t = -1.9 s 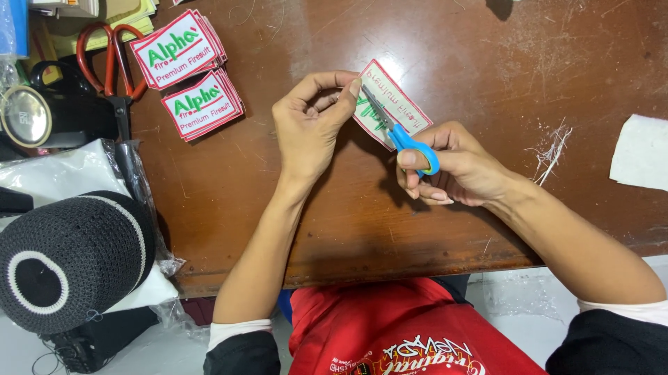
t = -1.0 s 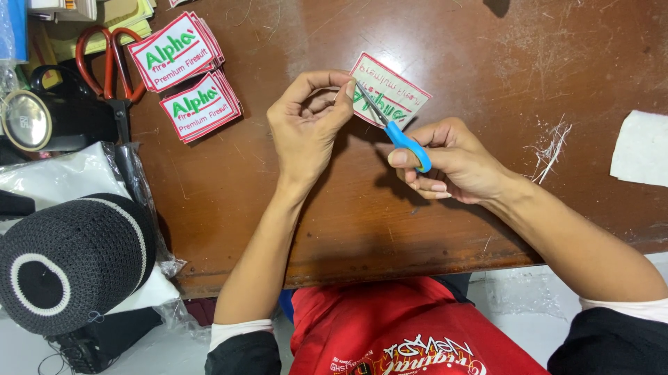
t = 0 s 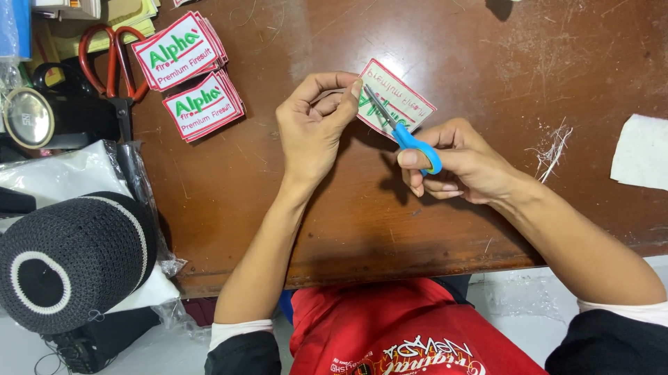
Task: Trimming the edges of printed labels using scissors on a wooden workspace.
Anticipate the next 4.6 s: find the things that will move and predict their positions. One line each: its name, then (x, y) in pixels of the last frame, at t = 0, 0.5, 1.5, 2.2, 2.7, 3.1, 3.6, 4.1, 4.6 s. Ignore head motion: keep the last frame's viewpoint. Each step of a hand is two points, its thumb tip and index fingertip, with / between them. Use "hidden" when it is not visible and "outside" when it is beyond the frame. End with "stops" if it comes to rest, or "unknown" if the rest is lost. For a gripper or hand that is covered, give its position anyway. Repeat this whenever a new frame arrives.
blue-handled scissors: (402, 133) (401, 131) (472, 61) (464, 65) (435, 92) (429, 108) (435, 90) (431, 101) (427, 107)
white red-bordered Alpha label: (394, 101) (395, 98) (430, 73) (425, 79) (401, 111) (375, 118) (392, 137) (402, 131) (404, 138)
left hand: (358, 88)/(356, 85) (359, 90)/(357, 85) (371, 96)/(380, 110) (381, 138)/(377, 118) (378, 109)/(380, 76) (366, 99)/(370, 76) (396, 120)/(396, 113) (406, 118)/(402, 110) (403, 119)/(399, 112)
right hand: (402, 161)/(413, 185) (401, 158)/(414, 181) (460, 92)/(488, 109) (463, 102)/(479, 112) (422, 121)/(446, 131) (413, 150)/(428, 147) (412, 120)/(447, 135) (431, 130)/(445, 133) (429, 139)/(444, 139)

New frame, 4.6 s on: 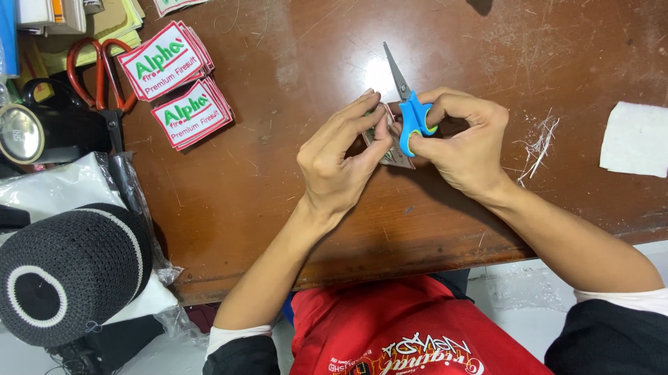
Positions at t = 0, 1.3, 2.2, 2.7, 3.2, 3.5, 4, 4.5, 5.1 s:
blue-handled scissors: (410, 105) (413, 98) (418, 94) (420, 88) (413, 97) (416, 94) (419, 92) (411, 99) (414, 98)
right hand: (415, 137)/(429, 136) (409, 129)/(426, 130) (413, 124)/(429, 127) (401, 116)/(428, 128) (412, 127)/(429, 128) stops

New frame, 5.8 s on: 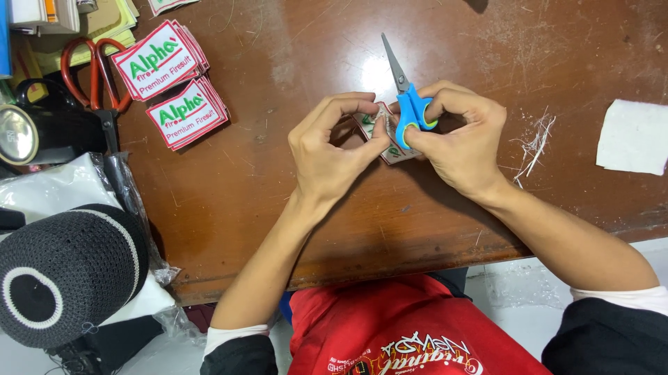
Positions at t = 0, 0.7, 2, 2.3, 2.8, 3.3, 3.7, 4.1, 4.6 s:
blue-handled scissors: (407, 98) (413, 91) (385, 132) (386, 132) (387, 135) (384, 133) (384, 139) (414, 88) (441, 59)
white red-bordered Alpha label: (387, 133) (389, 130) (363, 108) (349, 104) (351, 105) (352, 107) (349, 104) (374, 122) (398, 89)
left hand: (383, 118)/(376, 110) (380, 117)/(376, 107) (337, 92)/(334, 85) (336, 95)/(332, 92) (330, 93)/(325, 87) (334, 97)/(330, 94) (329, 92)/(323, 90) (359, 107)/(358, 103) (374, 138)/(367, 126)
right hand: (408, 127)/(425, 127) (410, 122)/(425, 124) (384, 157)/(399, 181) (388, 159)/(401, 181) (390, 166)/(384, 174) (386, 164)/(395, 180) (385, 171)/(402, 182) (404, 122)/(427, 130) (423, 90)/(453, 108)

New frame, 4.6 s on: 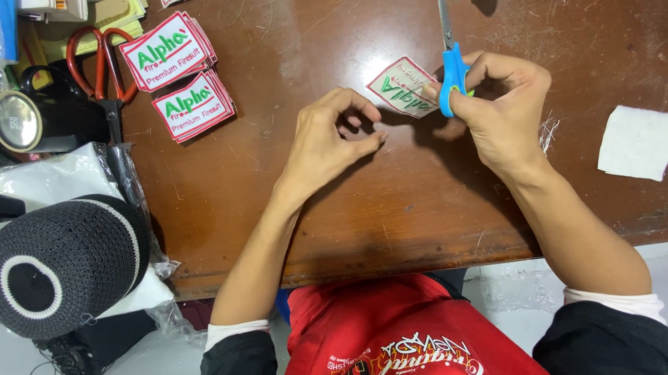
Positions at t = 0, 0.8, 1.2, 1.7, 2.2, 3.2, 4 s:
blue-handled scissors: (452, 59) (425, 83) (425, 85) (425, 85) (426, 87) (396, 132) (434, 79)
white red-bordered Alpha label: (407, 87) (400, 128) (411, 127) (404, 129) (404, 126) (384, 98) (393, 112)
left hand: (381, 136)/(375, 124) (394, 124)/(385, 100) (395, 115)/(393, 109) (389, 114)/(389, 109) (383, 121)/(384, 115) (349, 90)/(346, 91) (369, 109)/(369, 100)
right hand: (432, 89)/(462, 107) (408, 113)/(437, 123) (411, 115)/(435, 127) (410, 114)/(441, 125) (420, 116)/(442, 124) (395, 165)/(416, 179) (418, 107)/(438, 112)

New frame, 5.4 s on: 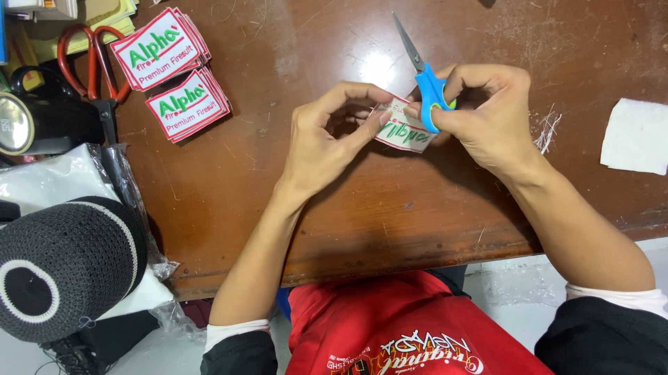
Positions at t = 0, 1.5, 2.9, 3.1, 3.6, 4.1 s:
blue-handled scissors: (426, 78) (417, 90) (416, 92) (421, 86) (402, 133) (403, 131)
white red-bordered Alpha label: (405, 124) (410, 127) (404, 122) (401, 123) (384, 99) (385, 101)
left hand: (388, 116)/(386, 100) (394, 116)/(388, 110) (394, 120)/(396, 114) (388, 115)/(386, 111) (351, 91)/(345, 87) (353, 97)/(350, 88)
right hand: (418, 109)/(439, 119) (429, 121)/(444, 123) (423, 121)/(442, 123) (420, 115)/(433, 119) (400, 175)/(428, 180) (406, 171)/(417, 175)

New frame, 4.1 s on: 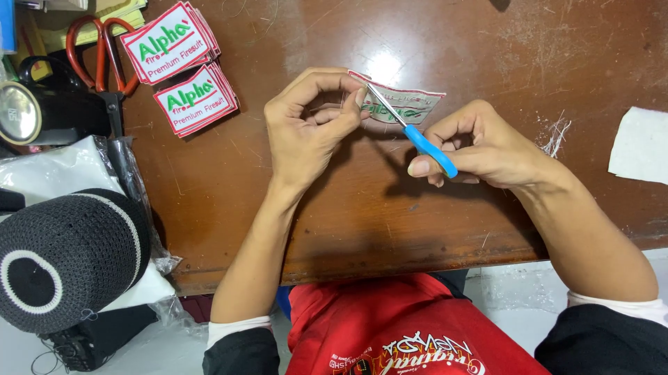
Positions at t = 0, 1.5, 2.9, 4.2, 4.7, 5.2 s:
blue-handled scissors: (413, 132) (480, 54) (453, 67) (446, 82) (452, 76) (456, 76)
white red-bordered Alpha label: (397, 102) (422, 78) (392, 125) (395, 103) (396, 108) (396, 116)
left hand: (365, 97)/(362, 87) (395, 123)/(377, 118) (383, 112)/(382, 72) (405, 111)/(405, 115) (400, 112)/(390, 109) (405, 117)/(397, 99)
right hand: (415, 173)/(425, 177) (472, 86)/(493, 97) (424, 101)/(462, 114) (414, 115)/(454, 130) (420, 108)/(461, 126) (422, 110)/(465, 126)

